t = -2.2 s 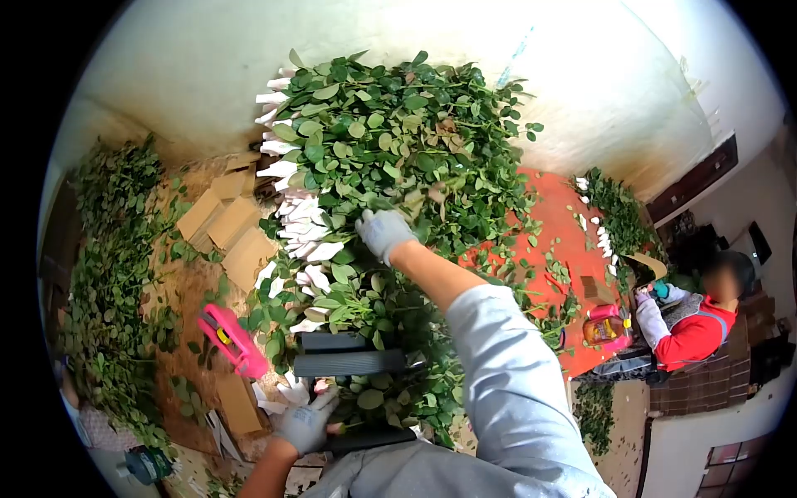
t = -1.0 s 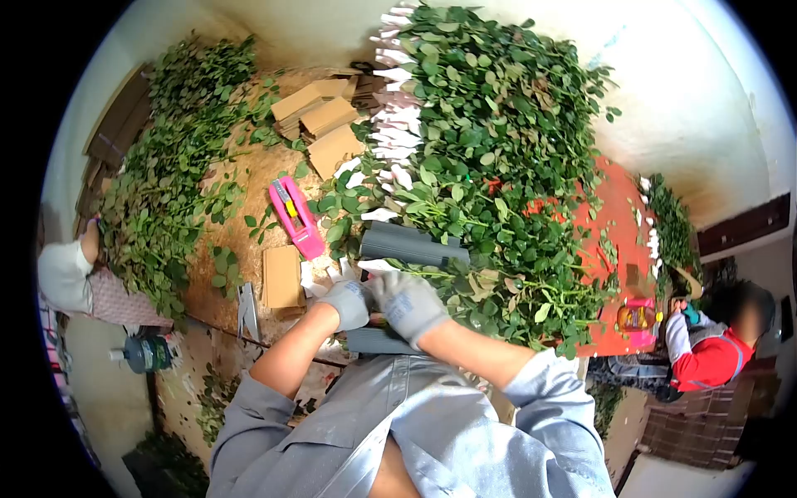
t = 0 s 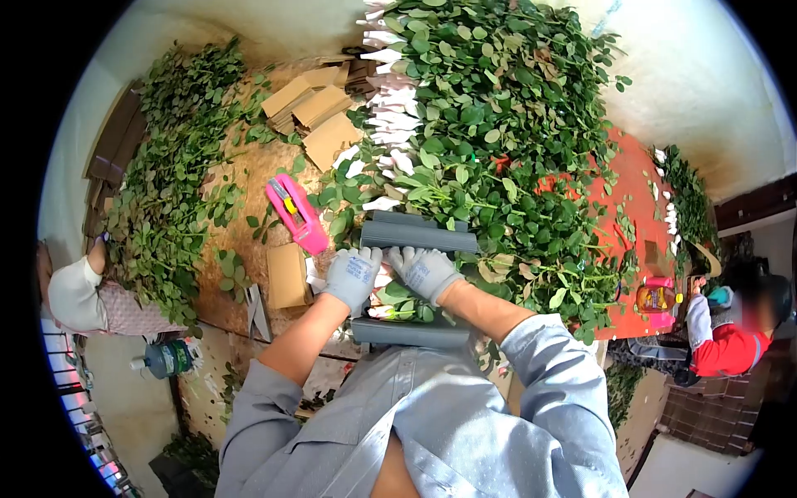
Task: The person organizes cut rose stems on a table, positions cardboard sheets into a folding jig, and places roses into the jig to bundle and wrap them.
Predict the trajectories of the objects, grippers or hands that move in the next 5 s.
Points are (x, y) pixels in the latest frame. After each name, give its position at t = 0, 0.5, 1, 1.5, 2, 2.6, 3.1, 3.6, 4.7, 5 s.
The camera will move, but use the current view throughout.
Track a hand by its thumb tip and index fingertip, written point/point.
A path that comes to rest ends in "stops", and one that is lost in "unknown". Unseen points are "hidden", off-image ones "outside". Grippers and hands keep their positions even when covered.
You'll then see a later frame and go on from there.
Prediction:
leafy rose stem: (471, 270) (455, 272) (453, 272) (453, 273) (455, 273) (443, 273) (442, 265) (442, 265) hidden hidden
gray folding jig sheet: (418, 233) (418, 233) (418, 233) (418, 233) (418, 233) (418, 233) (418, 233) (412, 229) (412, 307) (412, 282)
left hand: (371, 270)/(371, 257) (316, 283)/(313, 279) (380, 276)/(371, 257) (384, 274)/(377, 268) (383, 277)/(379, 270) (345, 280)/(344, 278) (379, 330)/(382, 308) (383, 324)/(383, 300) (354, 325)/(377, 310) (324, 301)/(336, 294)
right hand: (398, 267)/(401, 252) (407, 262)/(398, 247) (397, 265)/(395, 251) (397, 266)/(393, 257) (399, 269)/(399, 261) (390, 270)/(390, 250) (442, 229)/(449, 224) (434, 230)/(426, 202) (400, 292)/(397, 283) (387, 299)/(387, 286)

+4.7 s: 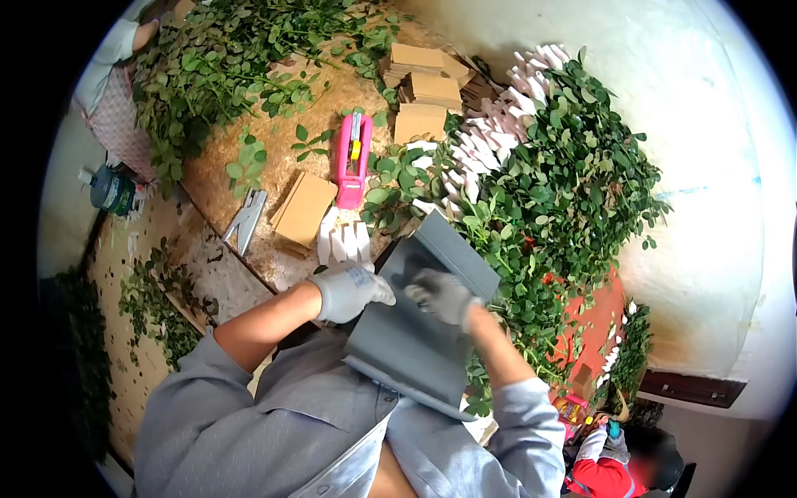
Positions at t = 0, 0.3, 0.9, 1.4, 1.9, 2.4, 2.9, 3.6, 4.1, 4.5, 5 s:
gray folding jig sheet: (421, 316) (423, 292) (435, 284) (434, 292) (430, 286) stops
small brown cardboard sheet: (305, 208) (305, 208) (305, 208) (305, 208) (305, 208) (305, 208) (305, 208) (313, 183) (410, 271) (408, 283) (413, 284)
left hand: (362, 301)/(389, 300) (356, 265)/(367, 264) (390, 323)/(389, 317) (395, 342)/(398, 328) (391, 334)/(401, 326) (373, 343)/(404, 315) (317, 218)/(302, 181) (316, 209)/(290, 161) (411, 268)/(414, 264) (405, 284)/(377, 273) (382, 327)/(389, 315)
right hand: (411, 296)/(409, 286) (392, 293)/(396, 282) (397, 297)/(400, 285) (399, 299)/(400, 282) (395, 295)/(394, 282) (398, 300)/(401, 285) (385, 302)/(399, 285) (389, 310)/(402, 291) (402, 303)/(410, 284) (413, 280)/(413, 288) (419, 286)/(433, 282)

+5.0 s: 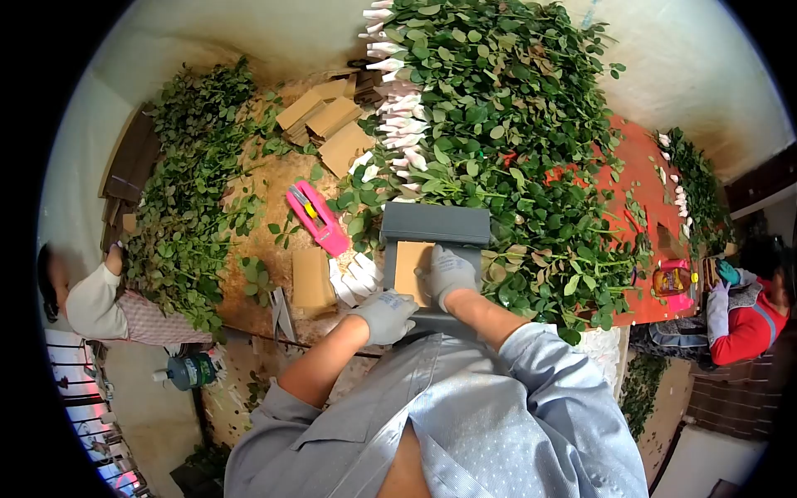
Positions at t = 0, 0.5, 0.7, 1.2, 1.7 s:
right hand: (422, 270)/(435, 258) (424, 269)/(412, 250) (424, 272)/(413, 251) (423, 272)/(414, 250) (444, 191)/(442, 185)

